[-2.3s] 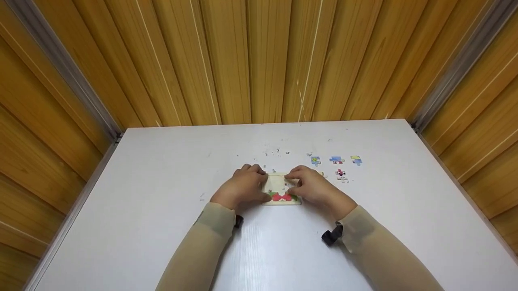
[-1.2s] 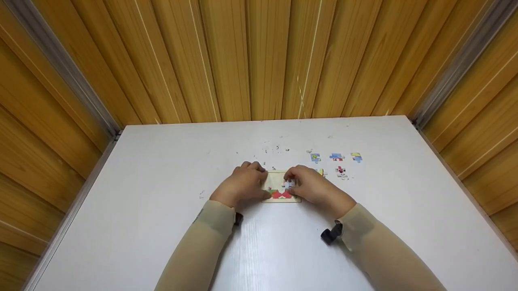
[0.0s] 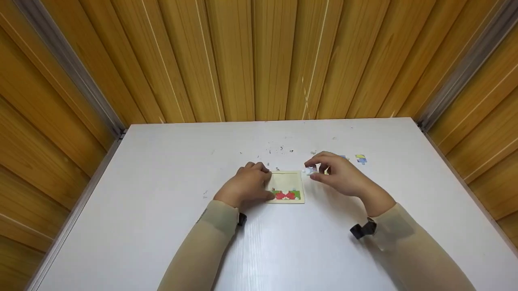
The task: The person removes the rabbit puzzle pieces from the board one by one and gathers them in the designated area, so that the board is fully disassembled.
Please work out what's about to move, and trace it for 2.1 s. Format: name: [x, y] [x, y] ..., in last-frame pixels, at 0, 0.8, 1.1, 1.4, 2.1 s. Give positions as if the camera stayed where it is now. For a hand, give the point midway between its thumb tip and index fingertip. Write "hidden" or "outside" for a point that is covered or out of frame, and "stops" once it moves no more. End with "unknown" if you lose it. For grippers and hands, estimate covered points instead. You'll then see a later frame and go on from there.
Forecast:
pale blue and white puzzle piece: [311, 171] [350, 173] [362, 173] [366, 174] [368, 175]
right hand: [312, 175] [353, 177] [364, 176] [368, 178] [371, 178]

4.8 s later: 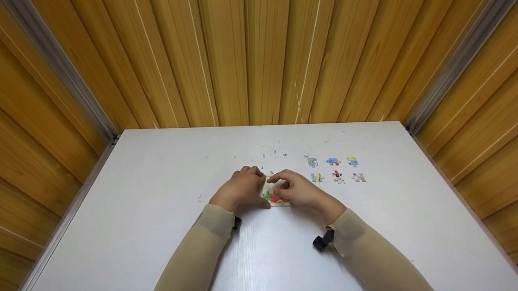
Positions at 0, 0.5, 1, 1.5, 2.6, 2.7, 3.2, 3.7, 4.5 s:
mostly green corner puzzle piece: [267, 196] [267, 196] [268, 196] [267, 196] [269, 190] [269, 189] [293, 187] [312, 185] [320, 193]
right hand: [275, 189] [273, 197] [273, 198] [272, 198] [277, 195] [278, 193] [301, 194] [320, 194] [328, 200]

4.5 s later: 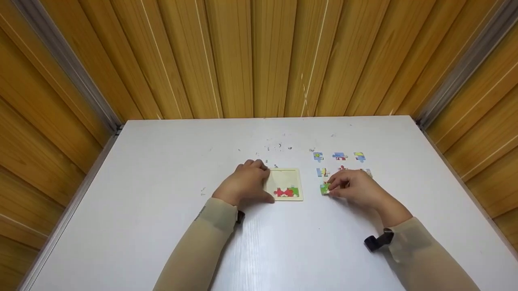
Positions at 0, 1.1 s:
right hand: [334, 195] [325, 190]

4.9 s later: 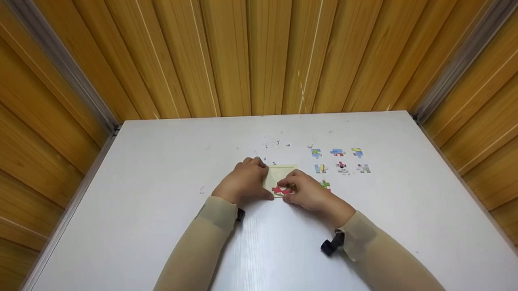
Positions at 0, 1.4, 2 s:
red puzzle piece: [281, 191] [279, 191] [300, 182]
right hand: [284, 194] [285, 195] [306, 187]

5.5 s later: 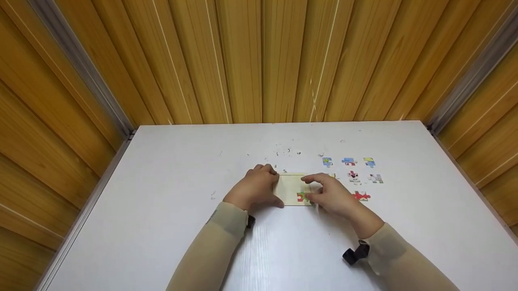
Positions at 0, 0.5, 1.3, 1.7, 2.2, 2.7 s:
green and red corner puzzle piece: [303, 197] [303, 196] [303, 196] [303, 196] [305, 191] [319, 184]
right hand: [307, 190] [306, 198] [304, 201] [305, 201] [306, 194] [322, 184]

